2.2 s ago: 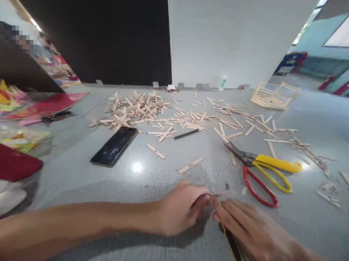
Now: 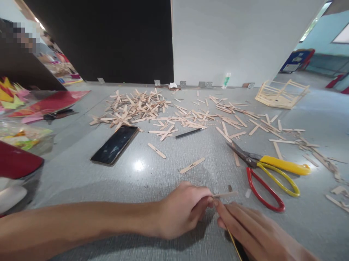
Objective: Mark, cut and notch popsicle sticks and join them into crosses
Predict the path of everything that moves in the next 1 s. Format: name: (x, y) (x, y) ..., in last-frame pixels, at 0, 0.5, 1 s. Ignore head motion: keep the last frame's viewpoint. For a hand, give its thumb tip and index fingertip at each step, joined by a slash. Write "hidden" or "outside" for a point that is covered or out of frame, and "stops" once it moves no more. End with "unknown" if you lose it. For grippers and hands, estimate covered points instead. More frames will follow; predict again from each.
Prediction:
slim orange craft knife: (233, 241) (237, 241) (255, 222)
notched popsicle stick: (220, 195) (217, 187) (214, 173)
left hand: (212, 199)/(204, 217) (212, 191)/(208, 208) (211, 177)/(211, 180)
right hand: (237, 230)/(213, 210) (247, 251)/(218, 211) (246, 204)/(230, 188)

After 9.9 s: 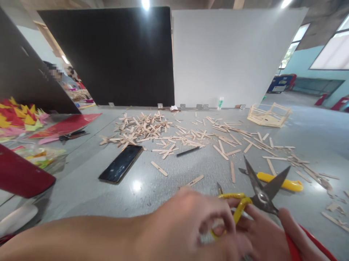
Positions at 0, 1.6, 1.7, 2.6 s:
red and yellow scissors: (263, 203) hidden hidden (263, 184)
notched popsicle stick: (193, 182) (193, 182) (193, 182) (186, 163)
left hand: (235, 240)/(225, 240) (194, 167)/(193, 162) (193, 170)/(193, 164) (189, 170)/(189, 163)

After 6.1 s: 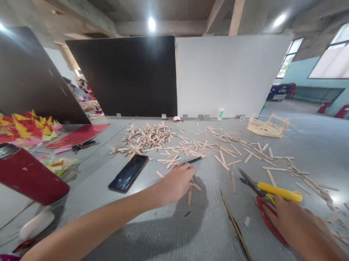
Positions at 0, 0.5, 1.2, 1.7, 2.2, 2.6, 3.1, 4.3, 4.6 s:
red and yellow scissors: (261, 196) (271, 187) (279, 188) (285, 191) stops
black pen: (194, 161) (194, 161) (194, 161) (194, 161) (194, 161) (194, 161) (193, 164) (231, 216) (242, 200)
plain popsicle stick: (222, 157) (223, 159) (220, 217) (217, 243) (217, 245) (209, 242) hidden (214, 243) (214, 243)
left hand: (192, 186)/(192, 178) (227, 160)/(228, 154) (207, 210)/(207, 216) (214, 249)/outside (211, 249)/(221, 248) outside unknown
right hand: (262, 200)/(272, 217) (272, 188)/(283, 202) (285, 183)/(291, 201) (241, 212)/(244, 217) (239, 211)/(226, 203) (222, 187)/(218, 183) (198, 171)/(199, 165) (221, 210)/(203, 192) (230, 192)/(226, 198)

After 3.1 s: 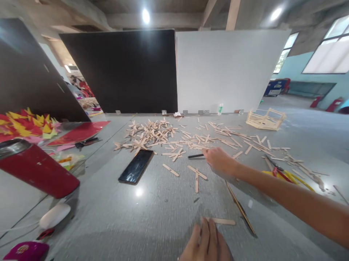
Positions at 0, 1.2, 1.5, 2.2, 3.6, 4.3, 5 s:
black pen: (198, 156) (243, 193) (248, 183) (255, 198) (242, 206) (243, 193) (243, 205)
plain popsicle stick: hidden (224, 222) (224, 222) (221, 223) (215, 219) stops
right hand: (203, 163)/(203, 158) (231, 193)/(213, 179) (236, 179)/(231, 185) (226, 195)/(229, 209) (213, 212)/(231, 227) (216, 194)/(228, 201) (214, 211)/(231, 224)

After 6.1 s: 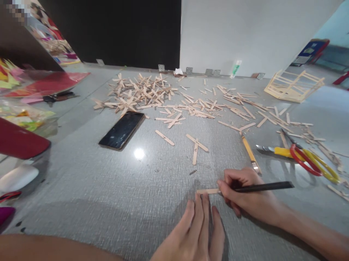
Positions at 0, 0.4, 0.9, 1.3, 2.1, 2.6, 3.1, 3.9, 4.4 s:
black pen: (259, 188) (258, 188) (266, 174) (259, 188) (258, 188) (258, 188) (257, 187) (259, 189) (260, 189)
right hand: (213, 190)/(231, 200) (214, 189)/(231, 201) (221, 172)/(239, 186) (214, 187)/(233, 198) (214, 186)/(233, 200) stops

